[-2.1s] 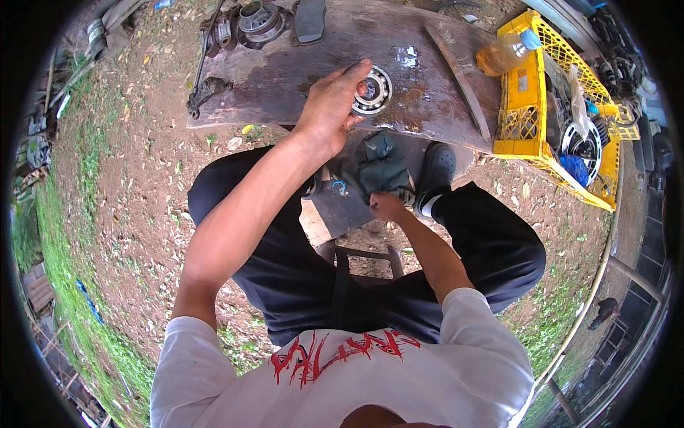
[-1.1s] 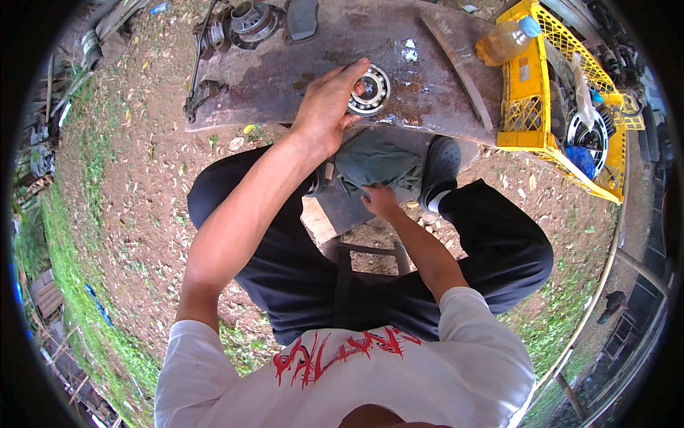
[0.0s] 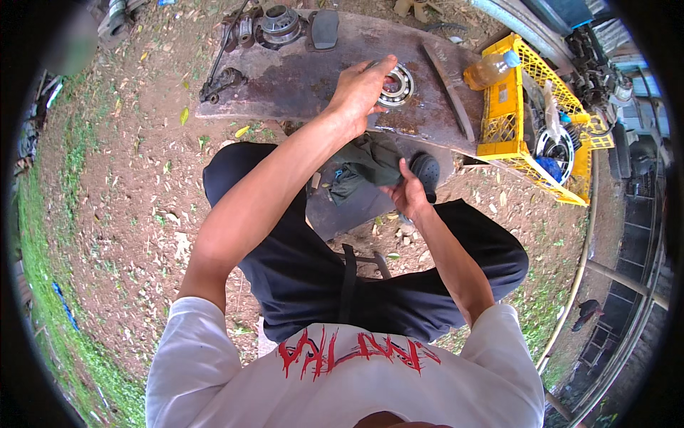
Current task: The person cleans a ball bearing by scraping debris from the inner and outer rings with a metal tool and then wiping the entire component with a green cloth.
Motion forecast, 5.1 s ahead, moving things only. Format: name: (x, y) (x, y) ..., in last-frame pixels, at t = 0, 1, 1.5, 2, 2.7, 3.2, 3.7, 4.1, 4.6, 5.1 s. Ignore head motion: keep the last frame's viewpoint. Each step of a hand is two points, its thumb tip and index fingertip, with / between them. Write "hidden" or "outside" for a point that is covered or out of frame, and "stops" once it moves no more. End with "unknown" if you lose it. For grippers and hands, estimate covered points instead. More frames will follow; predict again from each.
steel ball bearing: (393, 85) hidden hidden hidden (454, 59) (415, 53) (433, 53) (464, 52) hidden hidden
green cloth: (367, 165) (428, 83) (414, 127) (408, 118) (424, 118) (423, 97) (425, 108) (426, 114) (403, 91) (389, 84)
left hand: (394, 59)/(392, 69) (402, 57)/(428, 65) (434, 78)/(416, 78) (412, 45)/(424, 61) (348, 25)/(406, 32) (413, 64)/(419, 69) (353, 27)/(409, 41) (420, 87)/(424, 62) (392, 149)/(391, 145) (395, 180)/(394, 166)
right hand: (397, 159)/(385, 162) (433, 54)/(434, 59) (450, 60)/(427, 65) (436, 57)/(420, 65) (486, 59)/(473, 57) (450, 50)/(448, 49) (474, 62)/(466, 57) (496, 61)/(488, 54) (413, 63)/(418, 65) (395, 72)/(401, 68)

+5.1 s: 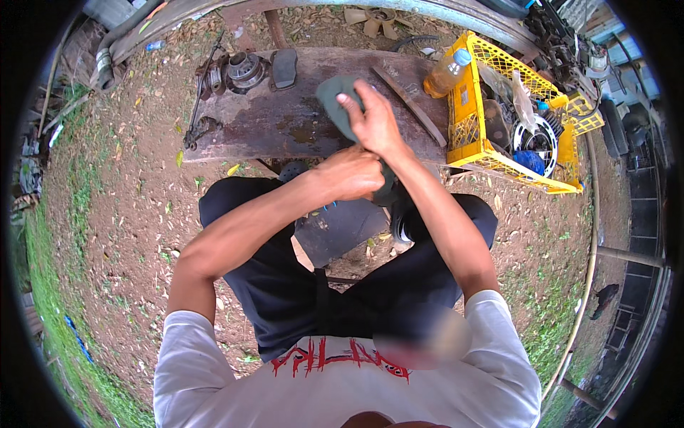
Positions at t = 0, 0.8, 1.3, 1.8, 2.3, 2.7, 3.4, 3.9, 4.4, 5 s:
steel ball bearing: hidden hidden hidden hidden hidden hidden hidden hidden (374, 87) (357, 100)
green cloth: (342, 110) (372, 113) (363, 110) (355, 129) (363, 118) (365, 113) (357, 121) (359, 116) (349, 116) (342, 135)
left hand: (365, 201)/(363, 188) (347, 90)/(347, 97) (366, 83)/(370, 91) (346, 78)/(354, 84) (355, 81)/(362, 95) (357, 86)/(358, 72) (338, 72)/(350, 66) (343, 74)/(364, 72) (343, 81)/(366, 82) (330, 67)/(344, 91)
right hand: (343, 98)/(350, 92) (405, 70)/(402, 64) (375, 75)/(387, 93) (366, 94)/(376, 101) (397, 85)/(381, 94) (386, 87)/(381, 102) (370, 89)/(385, 69) (390, 87)/(380, 89) (359, 114)/(361, 97) (383, 77)/(372, 81)

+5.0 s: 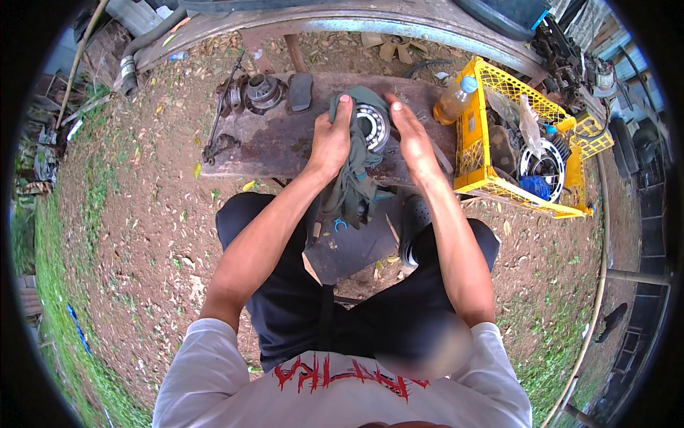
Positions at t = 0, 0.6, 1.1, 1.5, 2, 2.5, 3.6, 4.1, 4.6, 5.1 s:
steel ball bearing: (370, 127) (375, 133) (378, 126) (365, 113) (377, 126) (388, 125) (382, 116) (386, 119) (383, 126) (381, 133)
green cloth: (355, 160) (350, 168) (369, 162) (366, 156) (375, 165) (372, 167) (379, 156) (380, 161) (393, 164) (382, 165)
left hand: (345, 95)/(359, 118) (362, 100)/(372, 119) (367, 101)/(369, 104) (354, 94)/(359, 116) (356, 100)/(376, 111) (370, 97)/(387, 107) (352, 96)/(378, 104) (362, 94)/(393, 101) (384, 105)/(397, 122) (361, 87)/(388, 100)
right hand: (395, 106)/(385, 109) (390, 107)/(375, 123) (412, 95)/(398, 105) (384, 108)/(389, 110) (402, 104)/(385, 123) (422, 101)/(385, 109) (406, 108)/(392, 128) (412, 103)/(392, 115) (429, 118)/(398, 128) (400, 101)/(396, 127)

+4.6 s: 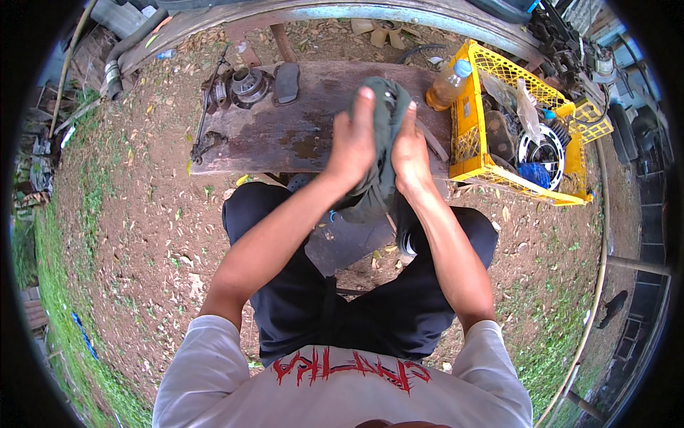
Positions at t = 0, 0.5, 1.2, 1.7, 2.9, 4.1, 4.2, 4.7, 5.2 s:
steel ball bearing: (367, 114) (364, 121) (375, 117) (377, 102) (358, 114) (366, 113) (366, 116) (355, 109) (344, 103)
green cloth: (379, 153) (368, 155) (374, 158) (369, 148) (350, 158) (353, 154) (355, 152) (361, 152) (355, 151)
left hand: (366, 91)/(382, 109) (340, 74)/(370, 86) (351, 85)/(375, 94) (339, 80)/(366, 92) (319, 81)/(362, 100) (322, 81)/(365, 91) (320, 82)/(364, 92) (352, 92)/(373, 108) (325, 73)/(346, 84)
right hand: (416, 103)/(384, 115) (383, 87)/(382, 114) (403, 90)/(402, 113) (415, 85)/(397, 103) (353, 148)/(370, 101) (358, 125)/(371, 103) (372, 106)/(378, 127) (373, 123)/(384, 119) (391, 96)/(381, 99)

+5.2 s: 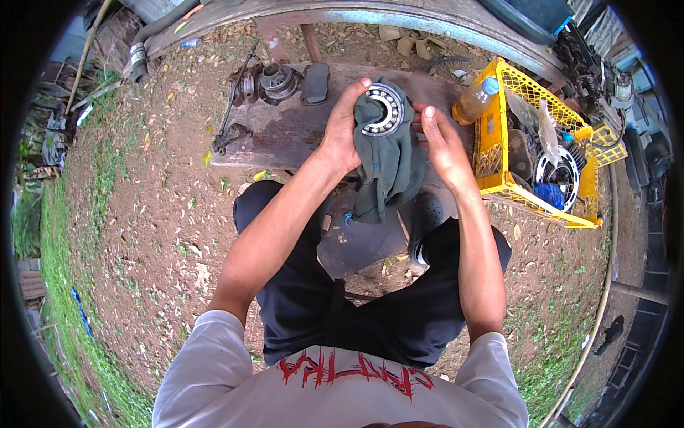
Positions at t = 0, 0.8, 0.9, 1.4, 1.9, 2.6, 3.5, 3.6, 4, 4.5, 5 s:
steel ball bearing: (381, 110) (395, 119) (395, 117) hidden hidden (427, 125) hidden hidden hidden (397, 125) (406, 123)
green cloth: (386, 158) (403, 155) (403, 155) (401, 150) (405, 146) (406, 157) (396, 151) (394, 154) (395, 156) (397, 158) (400, 161)
left hand: (366, 79)/(384, 91) (381, 81)/(400, 102) (378, 80)/(402, 102) (393, 97)/(398, 103) (406, 99)/(399, 111) (401, 108)/(425, 118) (406, 109)/(404, 102) (405, 112)/(398, 103) (404, 120)/(398, 111) (372, 99)/(393, 111) (396, 110)/(407, 114)
right hand: (427, 109)/(414, 109) (450, 104)/(428, 99) (444, 116)/(424, 102) (420, 121)/(406, 125) (436, 122)/(421, 113) (457, 119)/(442, 119) (420, 125)/(419, 109) (412, 134)/(416, 113) (410, 139)/(415, 122) (415, 120)/(404, 102) (428, 109)/(407, 105)

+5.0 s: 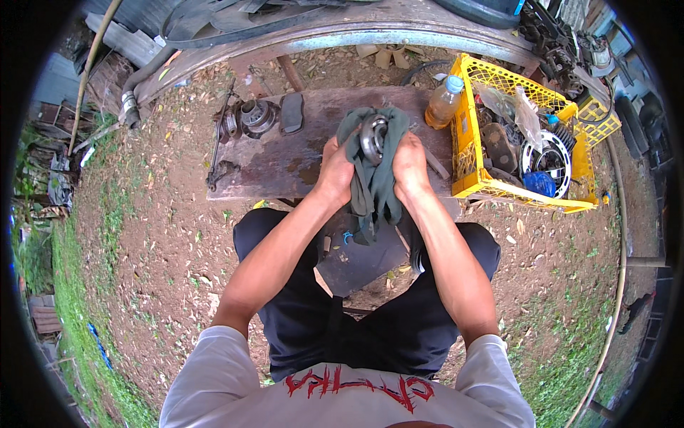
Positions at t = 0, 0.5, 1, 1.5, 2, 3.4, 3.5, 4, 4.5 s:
steel ball bearing: (374, 139) (397, 130) (395, 126) (388, 131) (381, 136) (368, 132) (367, 130) (371, 152) (376, 125)
green cloth: (373, 177) (376, 166) (383, 165) (371, 169) (374, 173) (371, 206) (363, 227) stops
left hand: (361, 128)/(373, 129) (339, 121)/(369, 118) (365, 132)/(383, 130) (363, 117)/(374, 126) (360, 112)/(375, 128) (366, 122)/(369, 124) (366, 121)/(368, 122) (383, 146)/(381, 146) (369, 120)/(376, 120)
right hand: (393, 121)/(373, 121) (405, 121)/(385, 120) (419, 115)/(415, 113) (393, 135)/(385, 123) (405, 128)/(395, 123) (385, 138)/(382, 145) (384, 137)/(379, 146) (391, 147)/(392, 149) (396, 131)/(394, 124)

